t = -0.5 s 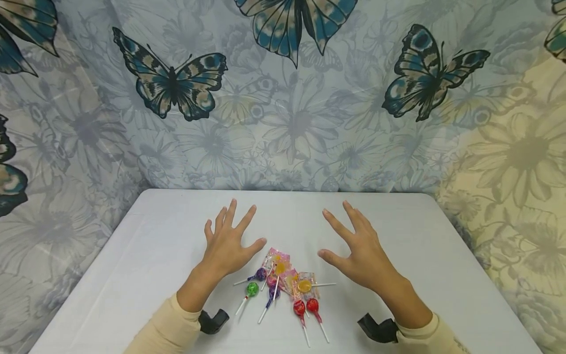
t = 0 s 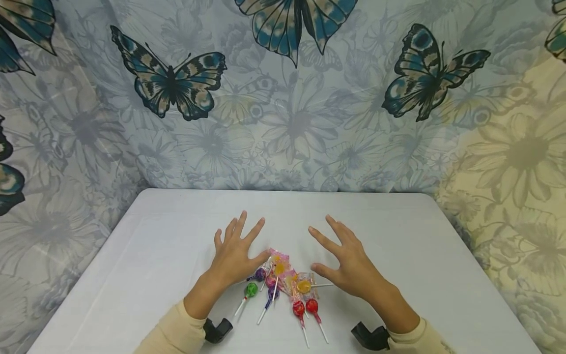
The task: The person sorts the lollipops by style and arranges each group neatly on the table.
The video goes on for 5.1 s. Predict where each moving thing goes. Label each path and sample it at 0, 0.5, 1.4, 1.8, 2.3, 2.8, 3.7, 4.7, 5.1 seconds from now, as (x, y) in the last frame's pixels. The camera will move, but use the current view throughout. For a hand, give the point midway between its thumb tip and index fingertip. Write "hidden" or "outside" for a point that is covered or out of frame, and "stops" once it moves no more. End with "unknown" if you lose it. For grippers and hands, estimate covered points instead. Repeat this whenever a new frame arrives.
pale yellow flat lollipop in pink wrapper: (277, 261) (277, 261) (277, 261) (280, 259) (279, 259) (274, 250) (262, 223) (254, 201) (253, 203)
left hand: (274, 236) (278, 244) (282, 255) (281, 263) (281, 260) (275, 251) (261, 226) (253, 204) (253, 206)
right hand: (318, 250) (312, 260) (306, 279) (306, 288) (305, 288) unknown

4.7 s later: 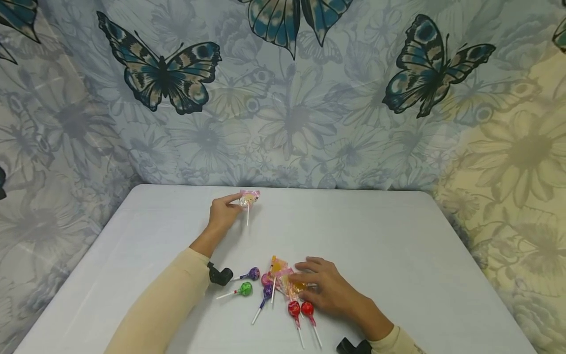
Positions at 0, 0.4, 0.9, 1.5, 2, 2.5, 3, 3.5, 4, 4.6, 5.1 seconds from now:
orange flat lollipop in clear wrapper: (299, 286) (299, 286) (299, 286) (299, 286) (299, 286) (298, 287) (300, 285) (304, 281) (305, 274) (312, 255) (311, 237)
right hand: (301, 290) (300, 289) (301, 290) (300, 290) (300, 290) (301, 291) (307, 289) (310, 282) (314, 274) (323, 256) (323, 239)

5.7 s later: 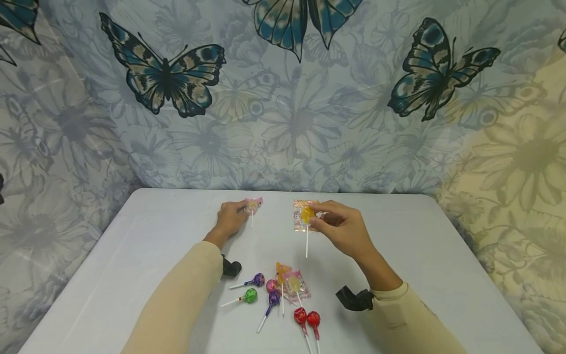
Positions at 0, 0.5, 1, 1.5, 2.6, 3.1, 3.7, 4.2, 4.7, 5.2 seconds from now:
orange flat lollipop in clear wrapper: (307, 215) (297, 203) (286, 201) (281, 201) (277, 207) stops
right hand: (320, 216) (308, 203) (297, 199) (290, 200) (286, 206) (287, 206) (293, 196) (300, 194) (310, 201) (326, 218)

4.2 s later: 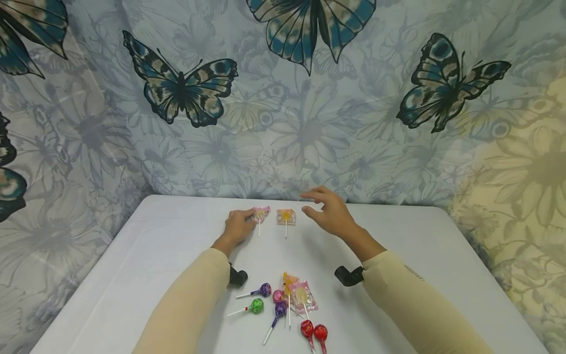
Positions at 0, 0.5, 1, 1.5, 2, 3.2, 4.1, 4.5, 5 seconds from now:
right hand: (308, 202) (319, 209) (334, 227) (333, 253) (326, 268) (310, 287) (307, 301) stops

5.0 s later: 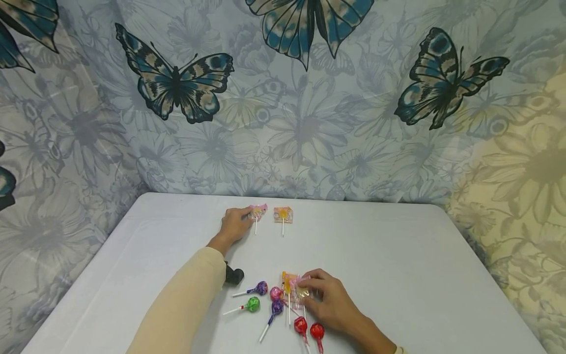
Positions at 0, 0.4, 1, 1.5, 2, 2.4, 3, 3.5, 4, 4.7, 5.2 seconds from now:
pale yellow flat lollipop in pink wrapper: (302, 292) (302, 290) (302, 281) (307, 273) (314, 266) (316, 258) (321, 235) (326, 218) (324, 210) (318, 207) (315, 209)
right hand: (305, 296) (305, 295) (310, 286) (316, 278) (322, 270) (326, 262) (331, 240) (336, 221) (334, 211) (326, 206) (323, 208)

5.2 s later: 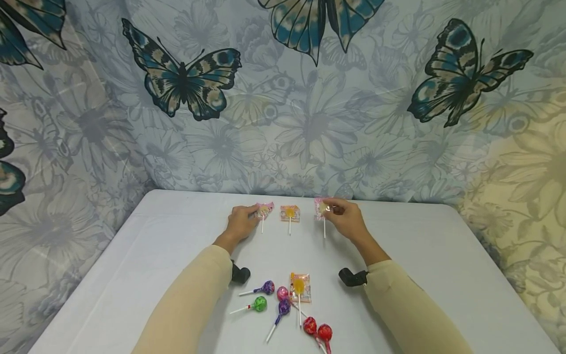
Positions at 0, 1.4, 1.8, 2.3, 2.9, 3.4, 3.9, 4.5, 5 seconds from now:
right hand: (332, 207) (326, 213) (326, 213) (326, 212) (335, 206) (341, 205) (348, 212) (348, 234) (325, 258)

